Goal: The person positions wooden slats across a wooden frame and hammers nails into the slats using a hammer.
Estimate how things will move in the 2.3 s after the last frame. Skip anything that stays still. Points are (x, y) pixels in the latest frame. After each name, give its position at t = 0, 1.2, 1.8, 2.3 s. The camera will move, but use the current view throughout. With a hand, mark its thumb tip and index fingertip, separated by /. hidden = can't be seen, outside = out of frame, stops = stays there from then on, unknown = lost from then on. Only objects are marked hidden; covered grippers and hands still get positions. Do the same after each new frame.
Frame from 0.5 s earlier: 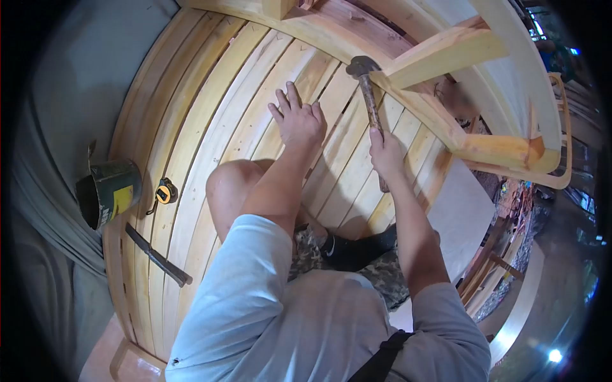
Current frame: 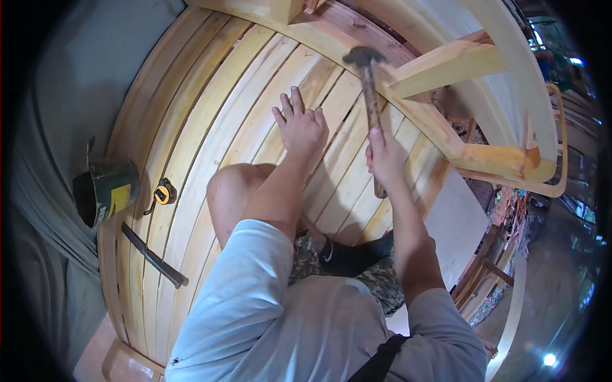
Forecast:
claw hammer with wooden handle: (372, 107) (348, 112) (361, 177) (350, 165)
left hand: (319, 110)/(307, 110) (320, 110)/(308, 111) (144, 230)/(144, 234) (161, 309)/(166, 310)
right hand: (375, 130)/(370, 148) (347, 123)/(348, 144) (350, 203)/(357, 207) (345, 187)/(355, 185)

